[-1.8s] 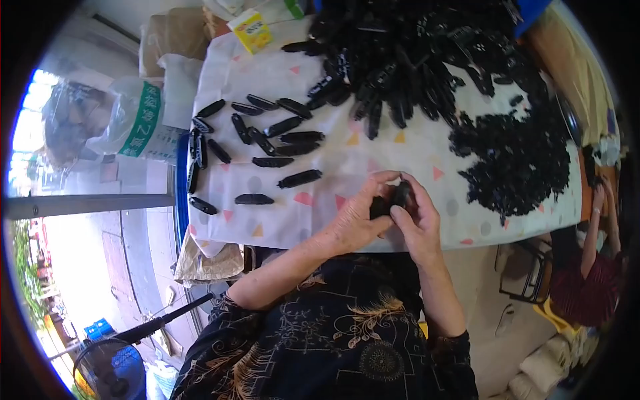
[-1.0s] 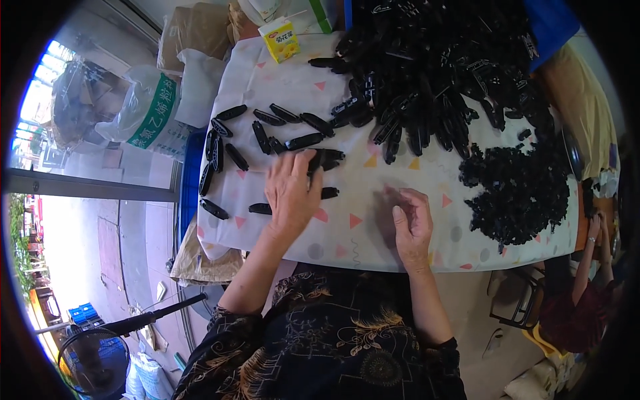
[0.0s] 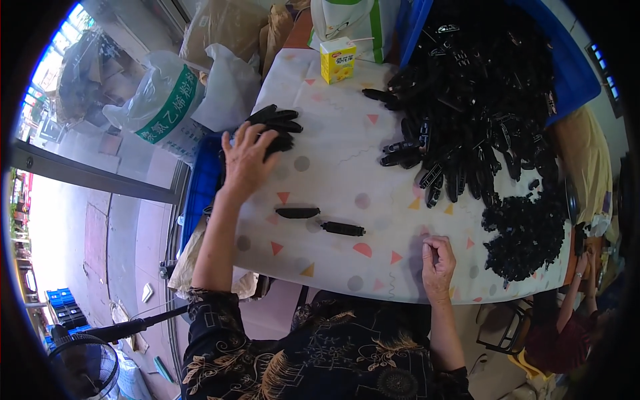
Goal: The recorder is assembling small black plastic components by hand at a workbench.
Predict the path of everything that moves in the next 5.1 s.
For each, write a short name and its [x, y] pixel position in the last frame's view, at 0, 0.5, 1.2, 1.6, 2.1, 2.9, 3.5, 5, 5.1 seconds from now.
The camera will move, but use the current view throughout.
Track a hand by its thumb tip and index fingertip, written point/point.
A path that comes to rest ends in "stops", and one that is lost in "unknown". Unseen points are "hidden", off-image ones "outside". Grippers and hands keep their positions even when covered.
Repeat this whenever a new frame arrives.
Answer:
bunch of black plastic shells: [268, 130] [267, 117] hidden hidden hidden hidden hidden hidden hidden
black oblong plastic shell: hidden hidden hidden hidden hidden [435, 238] [437, 252] [457, 247] [457, 246]
small black plastic clip: hidden hidden hidden hidden hidden [473, 231] [438, 262] hidden hidden
left hand: [273, 154]/[272, 134] [301, 129]/[301, 112] [328, 224]/[339, 215] [272, 158]/[276, 142] [428, 198]/[429, 184] [426, 249]/[424, 235] [422, 264]/[425, 236] [440, 258]/[459, 234] [441, 255]/[460, 232]
right hand: [427, 245]/[428, 244] [425, 243]/[426, 242] [421, 244]/[421, 243] [461, 238]/[464, 233] [488, 232]/[494, 224] [470, 234]/[473, 235] [444, 264]/[447, 260] [443, 254]/[448, 239] [445, 253]/[451, 238]

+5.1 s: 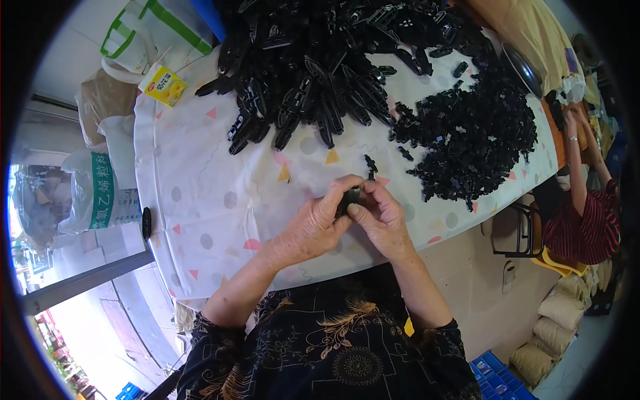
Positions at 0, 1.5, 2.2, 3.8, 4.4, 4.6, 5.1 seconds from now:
black oblong plastic shell: [349, 200] [334, 247] [336, 229] [225, 221] stops
black oblong plastic shell: hidden [350, 220] [355, 213] [225, 189] stops
black oblong plastic shell: hidden hidden hidden [323, 175] [362, 231] [363, 239] [354, 232]
small black plastic clip: hidden hidden hidden [375, 198] [374, 239] hidden hidden
left hand: [346, 212]/[354, 178] [348, 220]/[344, 214] [359, 232]/[350, 209] [317, 183]/[315, 168] [351, 237]/[360, 218] [354, 242]/[363, 225] [351, 249]/[351, 228]
right hand: [351, 209]/[355, 186] [374, 227]/[374, 225] [365, 221]/[364, 207] [387, 198]/[383, 195] [381, 240]/[384, 237] [381, 250]/[382, 250] [362, 241]/[361, 221]

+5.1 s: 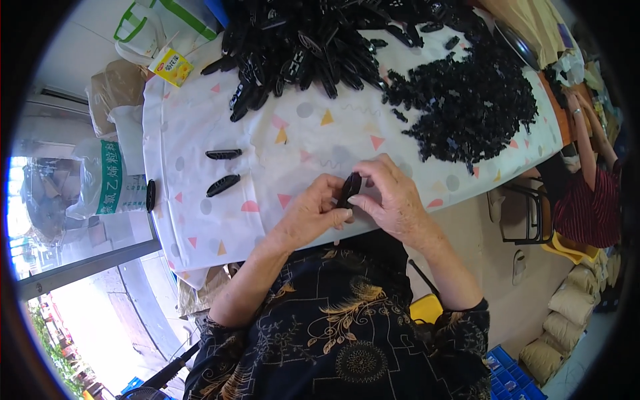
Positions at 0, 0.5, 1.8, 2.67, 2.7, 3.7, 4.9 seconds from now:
black oblong plastic shell: [349, 191] [340, 159] [323, 157] [342, 186] [341, 187] [349, 188] [349, 186]
black oblong plastic shell: hidden hidden [346, 144] [367, 171] [366, 171] [363, 168] [360, 166]
small black plastic clip: hidden hidden [401, 147] [381, 181] [380, 182] hidden hidden
left hand: [347, 211]/[347, 189] [341, 187]/[340, 144] [343, 153]/[338, 144] [361, 190]/[359, 173] [361, 190]/[359, 173] [366, 191]/[358, 169] [360, 187]/[353, 148]
right hand: [357, 200]/[355, 177] [340, 175]/[338, 153] [411, 149]/[407, 144] [389, 180]/[386, 179] [388, 180]/[385, 179] [377, 177]/[376, 181] [365, 180]/[371, 173]

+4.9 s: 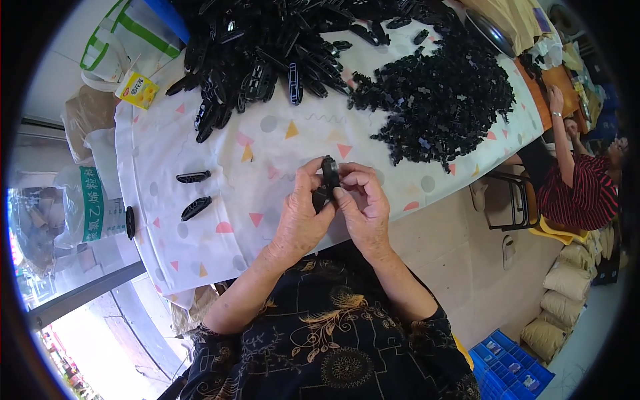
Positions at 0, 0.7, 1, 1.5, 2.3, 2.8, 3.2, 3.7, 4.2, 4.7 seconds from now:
black oblong plastic shell: [319, 200] [317, 193] [324, 200] [274, 218] [152, 172] stops
black oblong plastic shell: [330, 177] [332, 174] [338, 178] [293, 195] [210, 173] [170, 163] stops
black oblong plastic shell: hidden hidden hidden hidden hidden [219, 128] [262, 170] [339, 210] [352, 219] [339, 212]
small black plastic clip: hidden hidden hidden hidden hidden hidden hidden [371, 194] [363, 211] [351, 210]
left hand: [332, 199]/[320, 159] [332, 197]/[322, 156] [341, 205]/[331, 162] [288, 220]/[284, 179] [206, 145]/[201, 131] [215, 142]/[209, 130] [262, 176]/[265, 160] [331, 204]/[341, 189] [343, 214]/[350, 191] [336, 212]/[339, 187]
right hand: [336, 192]/[341, 184] [338, 184]/[339, 174] [332, 195]/[334, 171] [292, 209]/[290, 193] [389, 143]/[391, 133] [380, 141]/[379, 128] [384, 142]/[383, 137] [382, 206]/[381, 205] [369, 219]/[370, 221] [350, 223]/[356, 223]

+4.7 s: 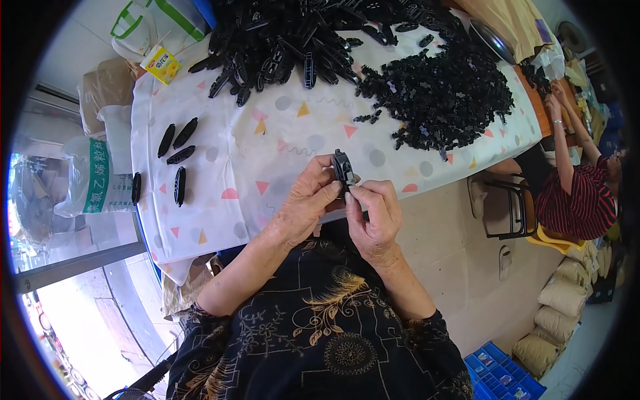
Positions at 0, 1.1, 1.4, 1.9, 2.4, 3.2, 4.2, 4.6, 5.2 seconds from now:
black oblong plastic shell: [342, 174] [272, 165] [223, 143] stops
black oblong plastic shell: hidden hidden [250, 96] [274, 114] [343, 159] [345, 168] [236, 150] stops
black oblong plastic shell: hidden hidden hidden hidden hidden hidden [230, 88] [246, 120] [339, 154]
small black plastic clip: hidden hidden [368, 121] [357, 137] [352, 169] hidden hidden hidden hidden
small black plastic clip: hidden hidden hidden hidden hidden hidden [381, 114] [348, 127] hidden
left hand: [339, 182]/[343, 160] [280, 179]/[283, 153] [254, 104]/[247, 93] [271, 115]/[269, 106] [335, 164]/[340, 146] [341, 193]/[341, 151] [227, 97]/[223, 84] [262, 126]/[256, 120] [344, 178]/[333, 142]
right hand: [352, 194]/[357, 190] [355, 151]/[354, 135] [372, 126]/[372, 113] [361, 136]/[361, 136] [359, 173]/[362, 174] [342, 182]/[343, 159] [379, 120]/[382, 116] [355, 129]/[354, 125] [348, 169]/[350, 169]

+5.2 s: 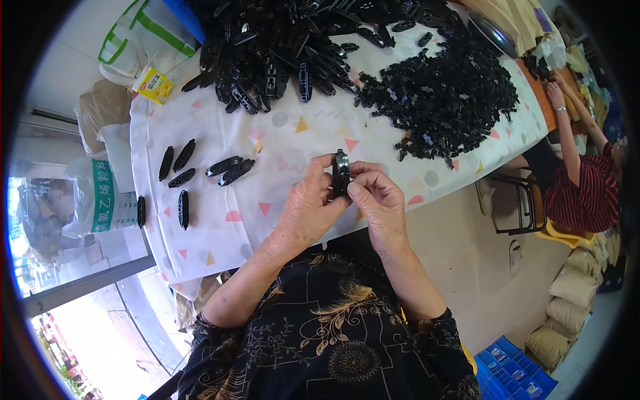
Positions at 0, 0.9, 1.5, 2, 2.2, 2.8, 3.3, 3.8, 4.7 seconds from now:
black oblong plastic shell: [340, 174] [347, 186] [319, 188] [267, 170] [248, 163] [202, 148] stops
black oblong plastic shell: hidden hidden hidden hidden [249, 114] [346, 184] [352, 190] [355, 188] [268, 185]
small black plastic clip: hidden hidden hidden [388, 148] [391, 149] [363, 176] [368, 195] hidden hidden
left hand: [347, 197]/[334, 159] [348, 205]/[341, 161] [314, 198]/[320, 167] [237, 108]/[246, 95] [234, 114]/[238, 100] [348, 184]/[347, 168] [356, 210]/[351, 172] [356, 208]/[352, 170] [262, 191]/[273, 162]
right hand: [350, 189]/[353, 188] [347, 198]/[346, 178] [364, 192]/[371, 177] [398, 155]/[396, 151] [398, 152]/[399, 149] [378, 183]/[373, 175] [369, 202]/[371, 198] [361, 201]/[365, 198] [367, 154]/[370, 144]

